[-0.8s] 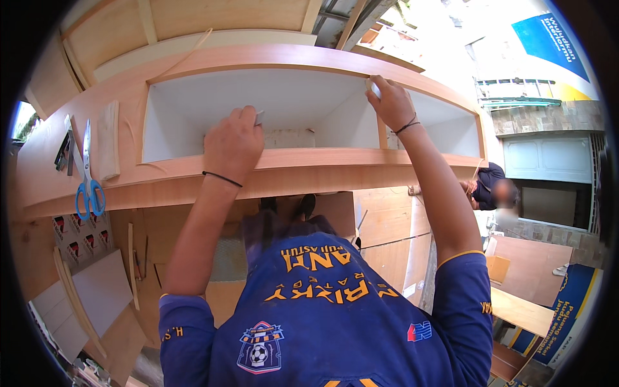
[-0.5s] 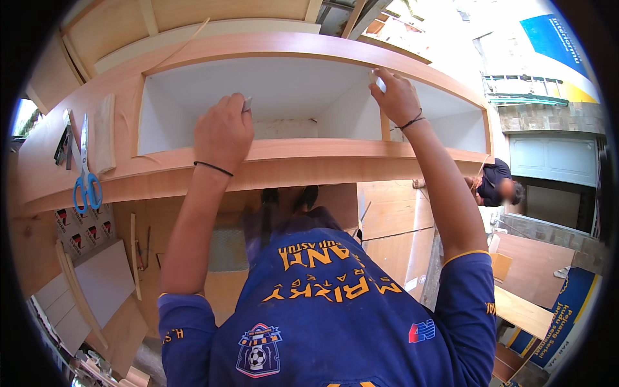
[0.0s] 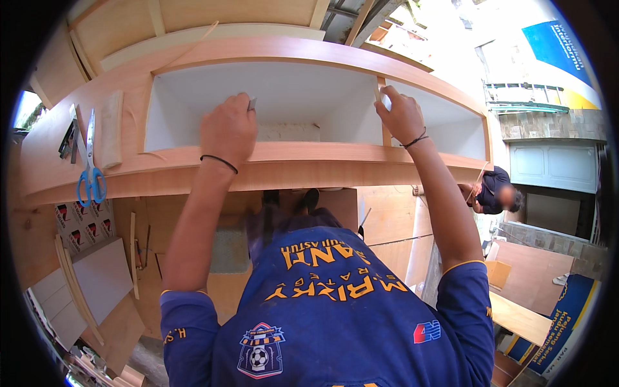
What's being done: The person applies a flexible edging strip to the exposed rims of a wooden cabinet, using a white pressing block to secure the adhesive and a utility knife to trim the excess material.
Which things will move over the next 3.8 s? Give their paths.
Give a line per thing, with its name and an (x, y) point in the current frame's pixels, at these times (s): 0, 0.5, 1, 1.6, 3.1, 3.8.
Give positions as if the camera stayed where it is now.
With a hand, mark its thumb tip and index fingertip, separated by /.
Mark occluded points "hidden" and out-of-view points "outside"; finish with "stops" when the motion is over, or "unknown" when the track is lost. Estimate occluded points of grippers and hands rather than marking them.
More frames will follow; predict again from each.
white pressing block: (384, 100) (385, 114) (386, 124) (386, 128) (455, 162) (435, 119)
small metal utility blade: (251, 104) (253, 103) (254, 105) (255, 108) (366, 137) (319, 141)
left hand: (248, 106)/(244, 108) (250, 107)/(245, 110) (253, 109)/(247, 111) (253, 112)/(248, 112) (367, 138)/(366, 136) (335, 150)/(321, 147)
right hand: (378, 103)/(383, 92) (380, 119)/(386, 108) (383, 130)/(388, 118) (380, 127)/(388, 121) (468, 159)/(463, 145) (430, 128)/(426, 117)

